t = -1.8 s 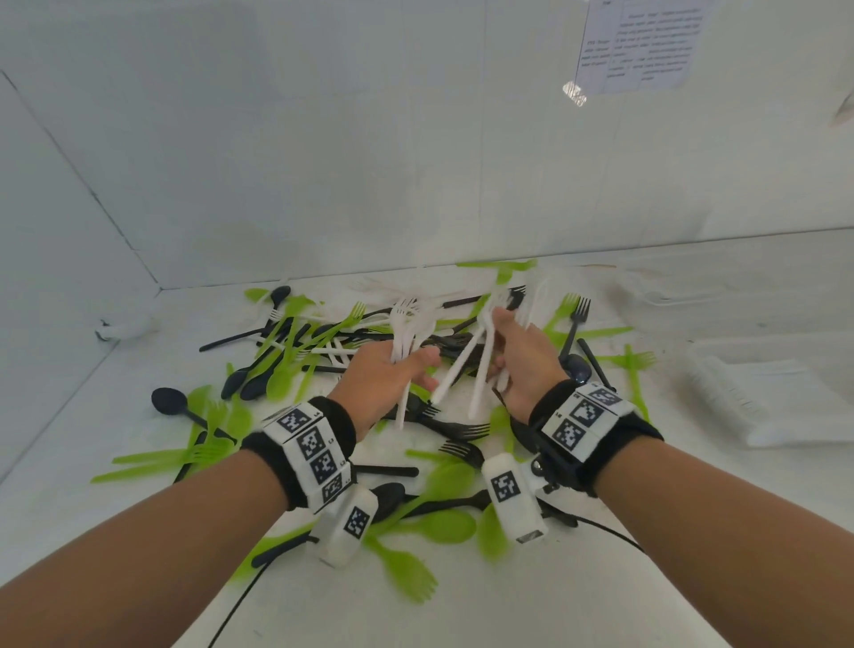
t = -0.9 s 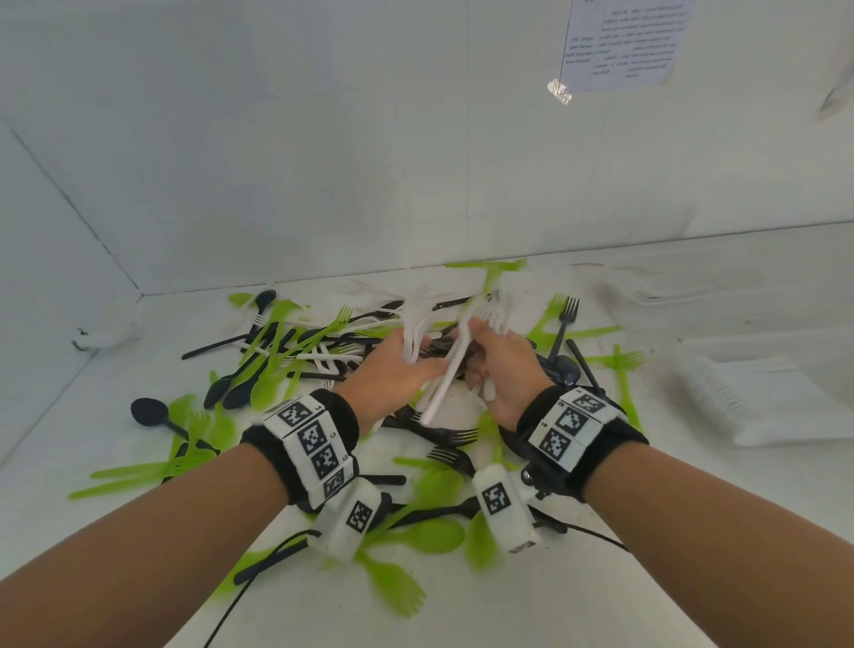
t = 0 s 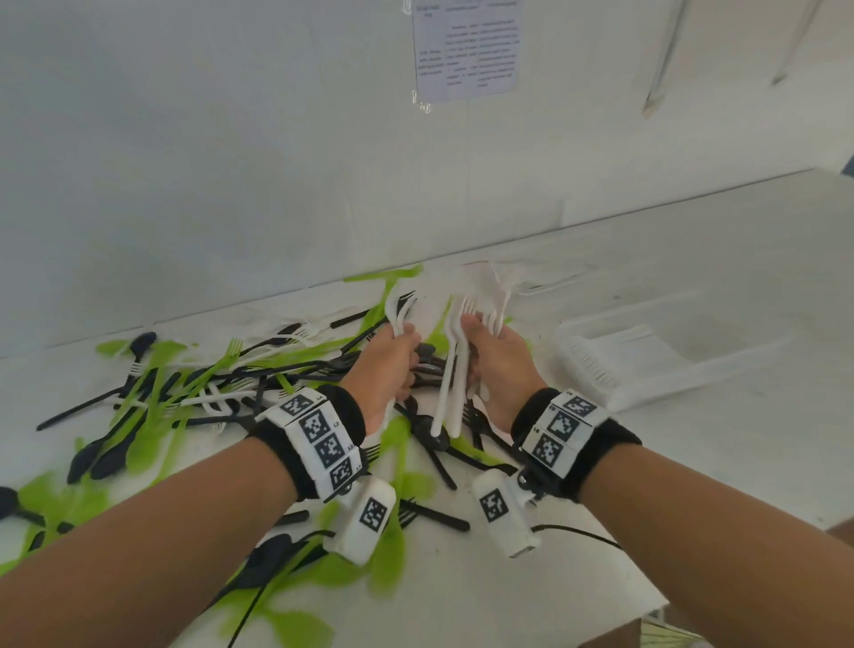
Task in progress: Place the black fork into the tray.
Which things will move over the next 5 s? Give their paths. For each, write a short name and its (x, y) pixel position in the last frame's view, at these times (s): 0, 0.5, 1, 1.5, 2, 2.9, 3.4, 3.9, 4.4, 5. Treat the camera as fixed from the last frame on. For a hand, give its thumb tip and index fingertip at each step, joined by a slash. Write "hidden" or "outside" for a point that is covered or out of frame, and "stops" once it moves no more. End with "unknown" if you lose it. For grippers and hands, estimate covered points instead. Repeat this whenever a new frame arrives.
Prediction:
bunch of white plastic forks: (454, 358) (475, 356) (514, 349) (516, 328) (573, 259) (680, 295) (687, 301) (680, 296) (648, 224) (586, 254)
left hand: (414, 334)/(422, 333) (465, 342)/(482, 351) (518, 349)/(542, 351) (527, 334)/(513, 317) (552, 311)/(548, 314) (662, 314)/(652, 315) (646, 319)/(650, 326) (653, 330)/(638, 328) (667, 224)/(660, 240) (585, 218)/(580, 222)
right hand: (468, 317)/(458, 333) (485, 318)/(463, 327) (512, 309)/(495, 318) (512, 294)/(500, 319) (554, 269)/(556, 264) (707, 315)/(704, 304) (716, 318)/(722, 303) (704, 301)/(712, 304) (642, 248)/(646, 251) (619, 238)/(606, 254)

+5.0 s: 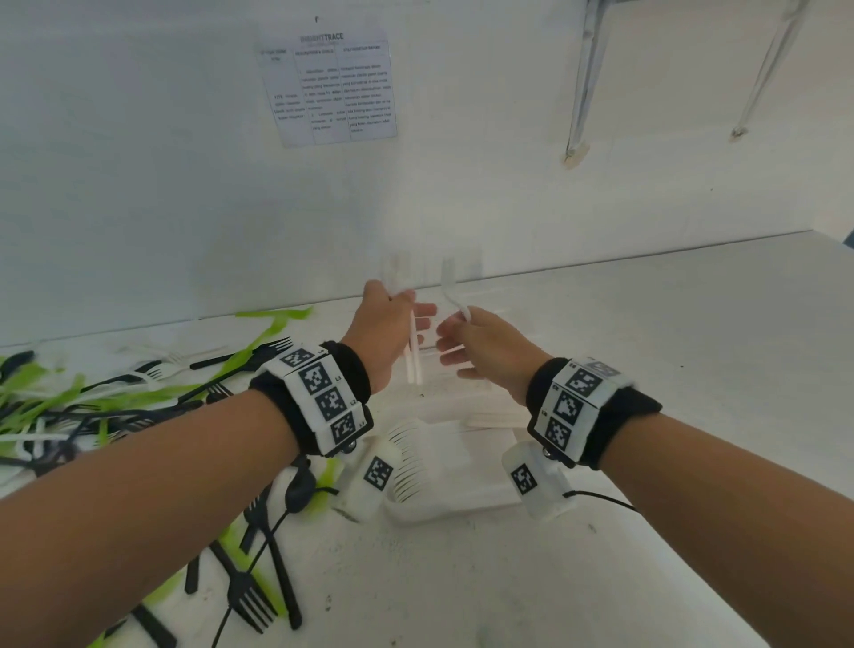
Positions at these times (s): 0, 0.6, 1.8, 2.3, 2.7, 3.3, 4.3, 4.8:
bunch of white plastic forks: (411, 334) (397, 322) (362, 309) (364, 301) (379, 283) (484, 389) (533, 445) (532, 445)
stack of white plastic forks: hidden hidden (396, 333) (397, 330) (418, 254) (500, 388) (541, 443) (541, 440)
left hand: (412, 294)/(410, 296) (403, 302)/(417, 303) (354, 330)/(371, 321) (365, 318)/(372, 311) (413, 295)/(395, 284) (474, 424)/(440, 387) (512, 465)/(495, 443) (511, 445)/(501, 438)
right hand: (447, 321)/(439, 335) (415, 306)/(396, 293) (424, 346)/(420, 324) (421, 345)/(426, 332) (401, 270)/(405, 272) (517, 415)/(505, 345) (574, 462)/(570, 416) (571, 441)/(570, 423)

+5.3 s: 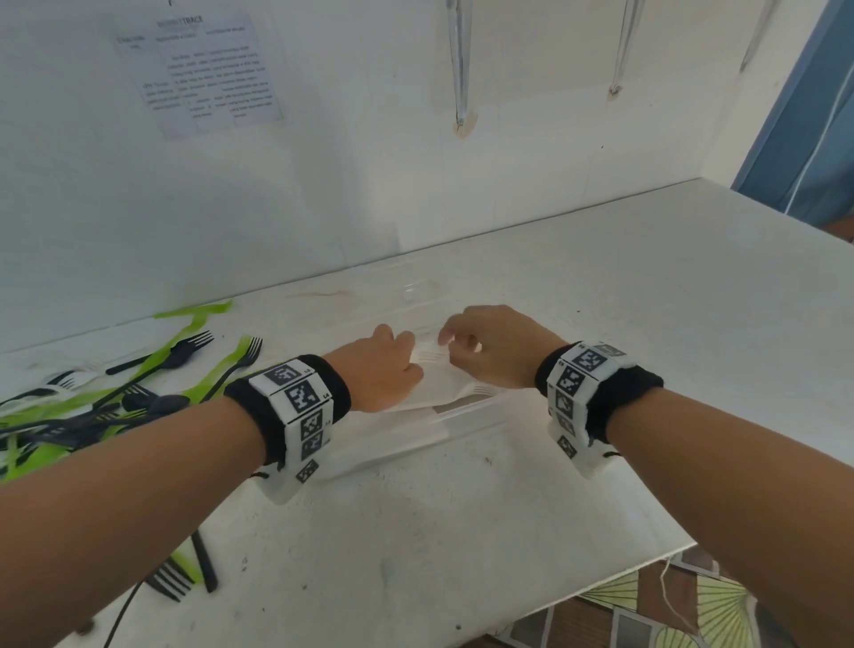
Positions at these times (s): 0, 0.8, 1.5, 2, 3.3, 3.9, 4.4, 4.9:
bunch of white plastic forks: (435, 382) (455, 389) (452, 386) (451, 383) hidden hidden hidden hidden
stack of white plastic forks: (440, 379) (458, 385) (454, 382) (452, 379) hidden hidden hidden hidden
left hand: (416, 365)/(403, 363) (425, 404)/(427, 411) (416, 399)/(421, 409) (414, 391)/(417, 408) outside outside outside outside
right hand: (450, 348)/(442, 346) (486, 380)/(489, 388) (485, 374)/(474, 370) (480, 365)/(479, 379) (8, 475)/(57, 430) (6, 425)/(14, 422) (22, 426)/(21, 433) outside/(23, 410)

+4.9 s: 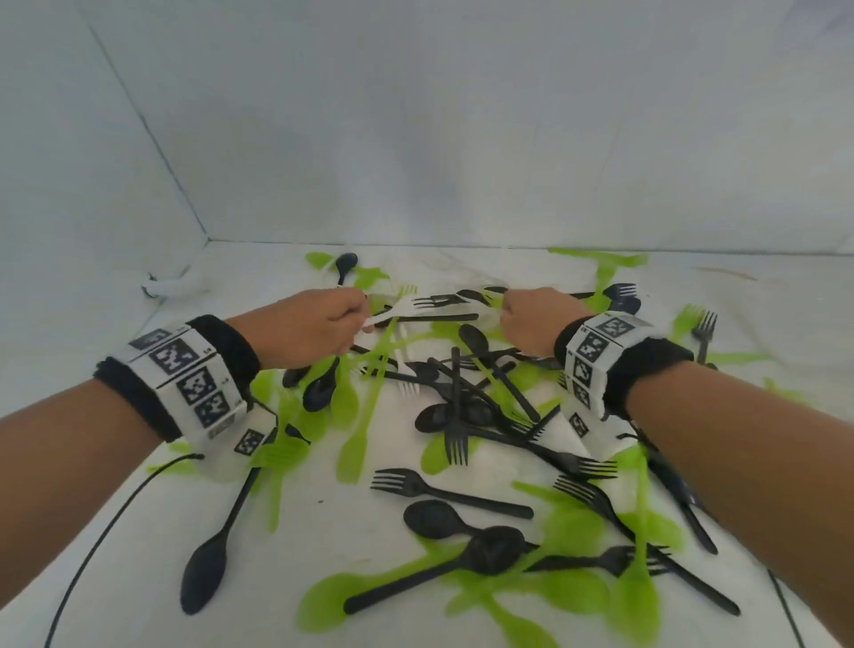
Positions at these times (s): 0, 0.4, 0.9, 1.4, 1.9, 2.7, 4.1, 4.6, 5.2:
bunch of white plastic forks: (390, 313) (379, 324) (402, 309) (490, 295) (466, 312) (400, 313) (475, 289) (467, 249) (493, 274)
bunch of white plastic forks: hidden (466, 302) (465, 308) (532, 281) (488, 301) (475, 324) (514, 285) (573, 228) (535, 262)
left hand: (363, 315)/(358, 333) (376, 342)/(332, 365) (402, 324)/(384, 342) (473, 307)/(467, 309) (458, 331)/(455, 322) (407, 323)/(383, 347) (471, 296)/(451, 306) (477, 265)/(463, 271) (503, 287)/(480, 284)
right hand: (513, 312)/(514, 320) (484, 319)/(485, 336) (483, 327)/(486, 342) (545, 284)/(536, 293) (485, 298)/(485, 304) (498, 339)/(501, 337) (532, 298)/(535, 302) (573, 230)/(579, 227) (553, 279)/(558, 285)

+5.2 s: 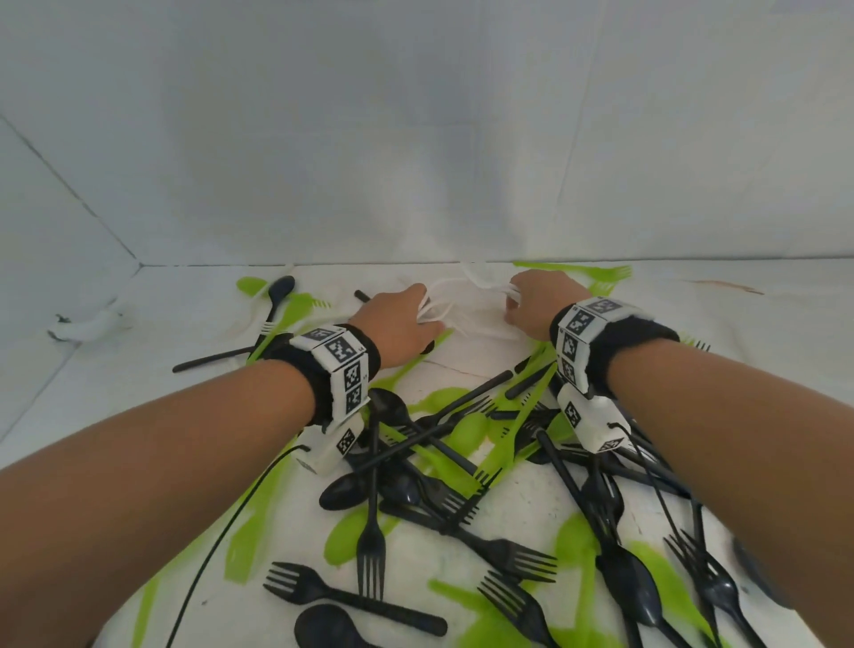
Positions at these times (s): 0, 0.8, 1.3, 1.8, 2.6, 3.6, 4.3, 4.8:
bunch of white plastic forks: (434, 305) (332, 359) (299, 378) (352, 413) (365, 471) (374, 510) (401, 483) (374, 453)
bunch of white plastic forks: (491, 283) (414, 313) (399, 309) (423, 316) (491, 399) (504, 398) (470, 454) (445, 408)
left hand: (444, 320)/(419, 317) (349, 378)/(330, 397) (305, 405)/(307, 433) (391, 365)/(404, 376) (414, 453)/(430, 451) (419, 452)/(421, 470) (419, 459)/(435, 446) (392, 456)/(401, 458)
right hand: (512, 303)/(518, 309) (440, 331)/(433, 312) (413, 316)/(424, 302) (386, 334)/(390, 361) (451, 391)/(450, 408) (467, 399)/(463, 412) (440, 431)/(417, 448) (406, 406)/(392, 420)

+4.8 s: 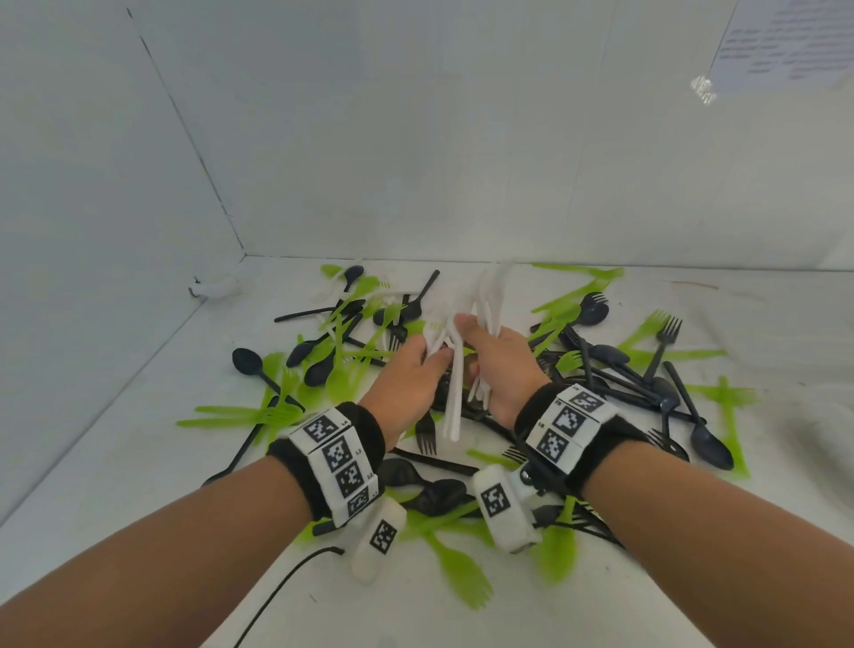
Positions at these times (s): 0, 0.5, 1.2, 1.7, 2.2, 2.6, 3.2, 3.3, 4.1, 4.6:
bunch of white plastic forks: (438, 345) (400, 351) (428, 352) (501, 362) (535, 373) (551, 383) (507, 372) (516, 378) (469, 358) (480, 349)
bunch of white plastic forks: (486, 321) (456, 313) (482, 302) (555, 309) (614, 322) (630, 339) (597, 343) (594, 344) (523, 321) (483, 349)
left hand: (451, 342)/(454, 354) (408, 335)/(430, 332) (451, 337)/(458, 340) (517, 356)/(533, 364) (559, 343)/(553, 351) (577, 376)/(573, 379) (524, 331)/(527, 357) (528, 331)/(537, 354) (479, 331)/(487, 340) (489, 326)/(509, 339)
right hand: (460, 317)/(449, 330) (430, 307)/(417, 321) (461, 315)/(465, 310) (521, 312)/(511, 316) (569, 319)/(560, 305) (603, 335)/(586, 324) (600, 344)/(600, 356) (592, 358)/(580, 355) (518, 331)/(521, 300) (500, 348)/(487, 312)

